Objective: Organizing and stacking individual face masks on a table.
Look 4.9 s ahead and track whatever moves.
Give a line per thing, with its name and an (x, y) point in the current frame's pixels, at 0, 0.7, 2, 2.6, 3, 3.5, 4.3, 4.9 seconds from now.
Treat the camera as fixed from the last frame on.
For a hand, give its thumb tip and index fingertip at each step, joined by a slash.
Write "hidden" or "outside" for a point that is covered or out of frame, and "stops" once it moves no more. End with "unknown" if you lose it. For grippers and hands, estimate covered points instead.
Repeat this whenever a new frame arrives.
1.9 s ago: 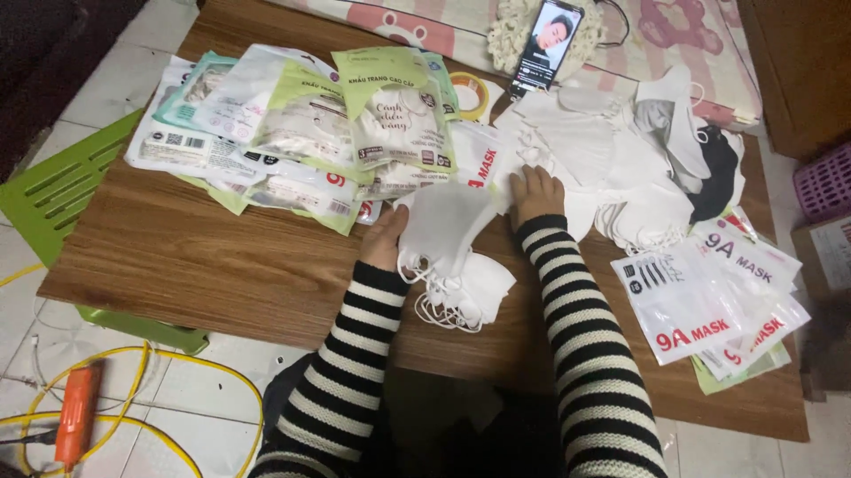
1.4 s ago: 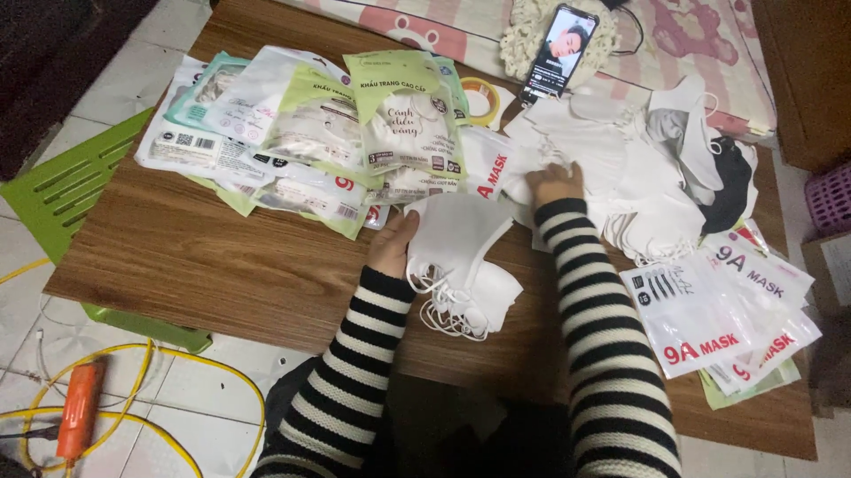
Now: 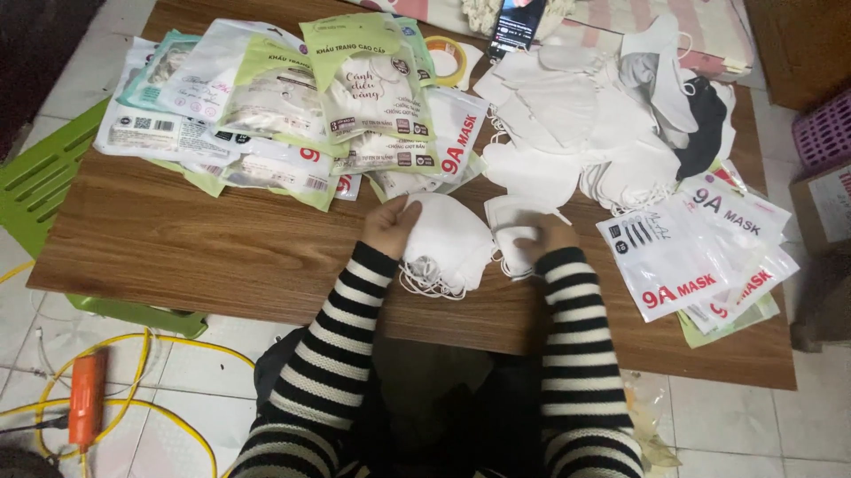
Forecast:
stack of white face masks: (445, 242) (458, 260) (412, 222) (441, 233) (442, 234) (458, 259) (459, 250) (456, 248)
small pile of white face masks: (516, 226) (531, 223) (531, 223) (526, 226) (560, 215) stops
white face mask: (519, 247) (469, 263) hidden hidden hidden hidden hidden hidden
white face mask: hidden hidden hidden (529, 235) (531, 233) (473, 264) hidden hidden
left hand: (423, 200)/(425, 194) (452, 225)/(458, 220) (382, 187)/(387, 171) (421, 204)/(424, 195) (429, 208)/(431, 199) (453, 223)/(460, 218) (446, 217)/(445, 211) (440, 215)/(441, 211)
right hand: (516, 242)/(524, 223) (466, 243)/(476, 244) (435, 273)/(442, 237) (537, 225)/(549, 202) (538, 217)/(545, 214) (470, 238)/(478, 234) (522, 230)/(543, 203) (540, 215)/(548, 206)

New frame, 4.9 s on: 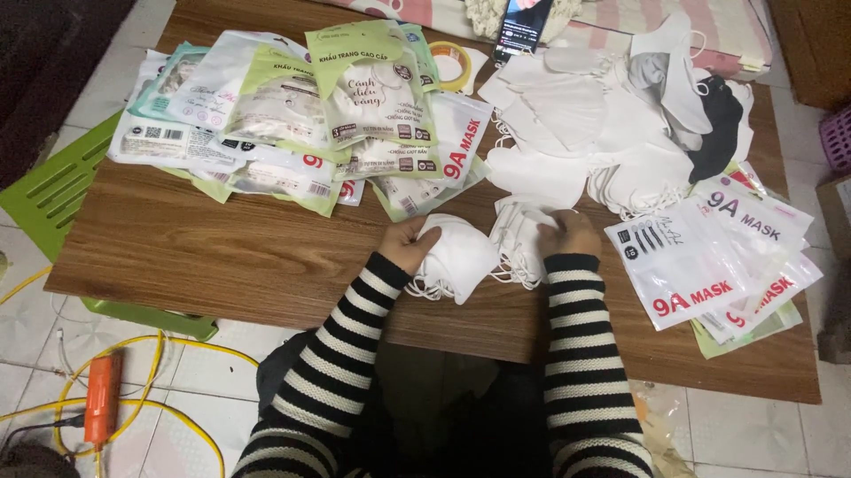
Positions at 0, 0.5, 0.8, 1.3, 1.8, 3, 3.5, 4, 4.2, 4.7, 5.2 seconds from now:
white face mask: (527, 236) (527, 240) (484, 267) (463, 275) hidden hidden hidden hidden hidden hidden hidden
white face mask: hidden hidden hidden hidden (527, 237) (470, 274) hidden hidden hidden hidden hidden
left hand: (439, 223)/(441, 218) (436, 222)/(438, 214) (447, 228)/(444, 219) (455, 240)/(459, 235) (446, 232)/(449, 228) (457, 242)/(457, 234) (448, 232)/(447, 228) (445, 230)/(445, 225) (444, 229)/(444, 223) (440, 227)/(439, 220) (435, 223)/(432, 215)
right hand: (542, 222)/(551, 213) (543, 218)/(552, 217) (482, 241)/(494, 230) (464, 248)/(477, 244) (529, 237)/(553, 215) (472, 243)/(480, 237) (524, 237)/(539, 214) (526, 238)/(551, 214) (537, 227)/(549, 215) (541, 229)/(554, 223) (558, 216)/(555, 211)

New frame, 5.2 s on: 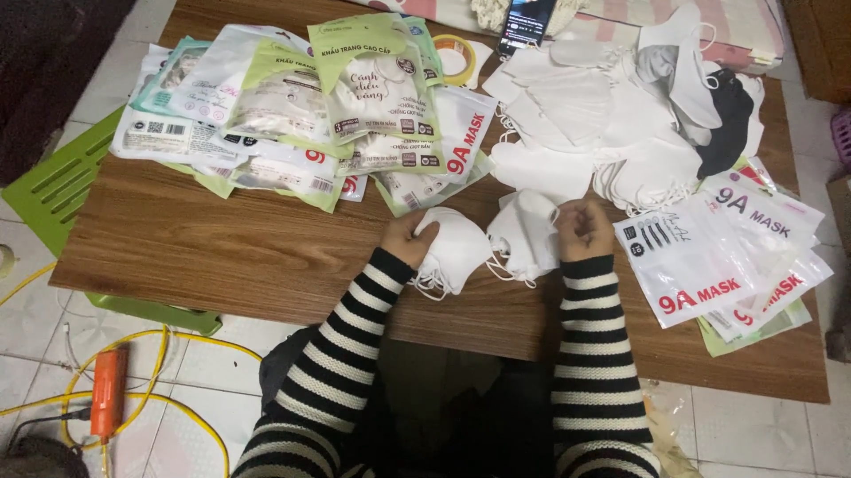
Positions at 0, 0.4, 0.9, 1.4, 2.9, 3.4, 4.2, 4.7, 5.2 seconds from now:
stack of white face masks: (452, 248) (447, 246) (455, 264) (461, 260) (463, 258) (462, 256) (465, 265) (459, 259) (457, 258)
white face mask: (529, 234) (516, 237) (481, 262) (475, 254) hidden hidden hidden hidden hidden
white face mask: hidden hidden hidden hidden hidden (527, 232) (477, 265) hidden hidden
left hand: (438, 219)/(436, 210) (433, 216)/(431, 207) (448, 225)/(450, 216) (450, 222)/(455, 227) (445, 228)/(442, 206) (444, 228)/(449, 219) (450, 234)/(442, 231) (444, 229)/(439, 228) (440, 228)/(434, 228)
right hand: (562, 211)/(560, 206) (530, 227)/(537, 211) (498, 233)/(498, 219) (490, 234)/(491, 223) (506, 221)/(518, 212) (552, 217)/(561, 212) (488, 231)/(489, 223) (543, 232)/(561, 200) (558, 221)/(567, 209)

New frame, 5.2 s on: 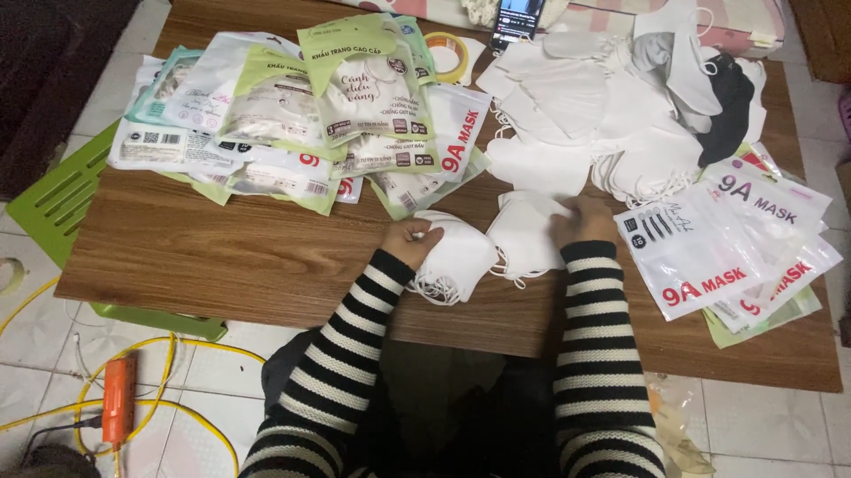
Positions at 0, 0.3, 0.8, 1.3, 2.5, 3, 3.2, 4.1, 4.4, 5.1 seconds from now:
white face mask: (529, 231) (531, 231) (521, 221) (470, 255) hidden hidden hidden hidden hidden hidden
white face mask: hidden hidden hidden hidden (527, 232) (477, 255) (472, 259) hidden hidden hidden
left hand: (436, 227)/(431, 227) (437, 224)/(431, 225) (435, 222)/(428, 223) (445, 221)/(438, 224) (434, 217)/(440, 215) (448, 222)/(451, 218) (455, 230)/(457, 226) (447, 225)/(444, 217) (432, 213)/(435, 208) (431, 214)/(431, 206)
right hand: (556, 216)/(564, 203) (573, 214)/(574, 208) (548, 205)/(557, 199) (485, 229)/(489, 223) (552, 215)/(564, 195) (496, 234)/(496, 218) (486, 235)/(489, 222) (503, 214)/(503, 212) (529, 224)/(556, 198) (552, 208)/(560, 200)

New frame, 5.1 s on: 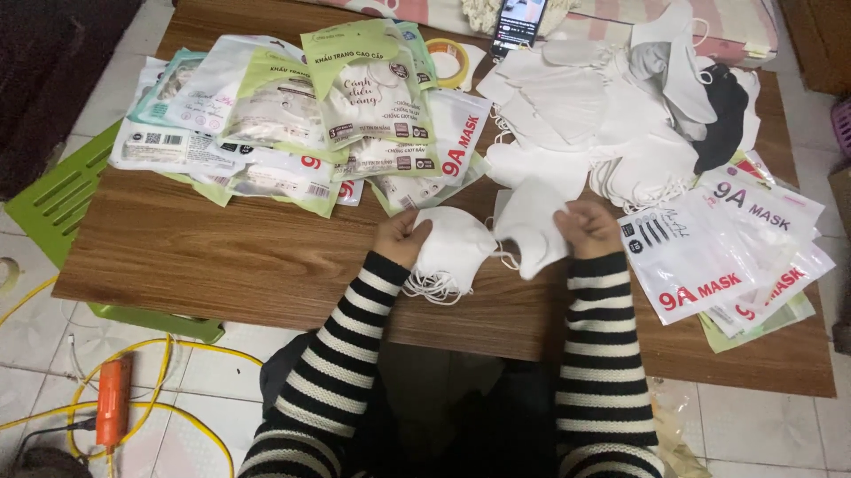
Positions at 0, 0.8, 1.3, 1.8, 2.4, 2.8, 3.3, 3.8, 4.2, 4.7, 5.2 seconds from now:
stack of white face masks: (452, 248) (461, 253) (456, 252) (459, 246) (436, 226) (434, 232) (457, 252) (449, 245) (461, 254) (449, 245) (459, 253)
white face mask: (535, 226) (468, 251) hidden hidden hidden hidden hidden hidden hidden hidden hidden
white face mask: hidden (518, 215) (522, 218) (470, 240) hidden hidden hidden hidden hidden hidden hidden
white face mask: hidden hidden hidden hidden hidden hidden hidden (530, 232) (473, 253) hidden hidden
white face mask: hidden hidden hidden hidden hidden hidden hidden hidden hidden (513, 230) (469, 251)
left hand: (432, 217)/(433, 209) (442, 223)/(441, 215) (436, 222)/(438, 215) (440, 219)/(439, 211) (400, 197)/(402, 178) (396, 201)/(383, 164) (439, 233)/(442, 217) (441, 223)/(442, 215) (447, 221)/(452, 226) (434, 218)/(441, 226) (442, 222)/(444, 226)
right hand: (552, 213)/(559, 205) (524, 214)/(545, 201) (534, 219)/(543, 210) (482, 242)/(492, 233) (480, 222)/(496, 215) (464, 254)/(484, 222) (546, 237)/(571, 209) (549, 214)/(559, 208) (489, 226)/(490, 211) (538, 210)/(535, 199) (493, 223)/(496, 214)

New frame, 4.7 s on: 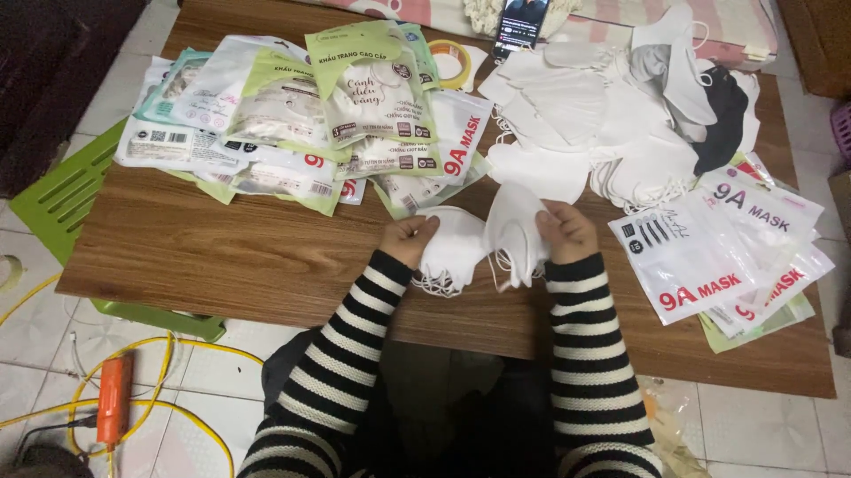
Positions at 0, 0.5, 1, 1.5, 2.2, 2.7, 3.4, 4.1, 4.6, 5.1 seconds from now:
stack of white face masks: (452, 246) (462, 253) (462, 254) (450, 249) (463, 264) (465, 254) stops
white face mask: (516, 231) (471, 252) hidden hidden hidden hidden hidden hidden hidden hidden
white face mask: hidden hidden (536, 231) (518, 243) (471, 265) hidden hidden hidden hidden hidden
white face mask: hidden hidden hidden hidden hidden (540, 231) (543, 230) (466, 262) hidden hidden
left hand: (437, 219)/(444, 226) (445, 223)/(447, 226) (445, 222)/(445, 224) (439, 219)/(437, 220) (460, 231)/(459, 233) (439, 223)/(442, 217) (441, 231)/(449, 223) (454, 228)/(450, 229) (439, 222)/(434, 220) (439, 224)/(441, 213)
right hand: (541, 212)/(537, 201) (496, 224)/(498, 216) (537, 231)/(563, 209) (531, 226)/(536, 217) (468, 243)/(480, 242) (543, 234)/(569, 212) (572, 218)/(575, 214) (477, 239)/(484, 230) (540, 233)/(567, 213) (565, 220)/(569, 215)

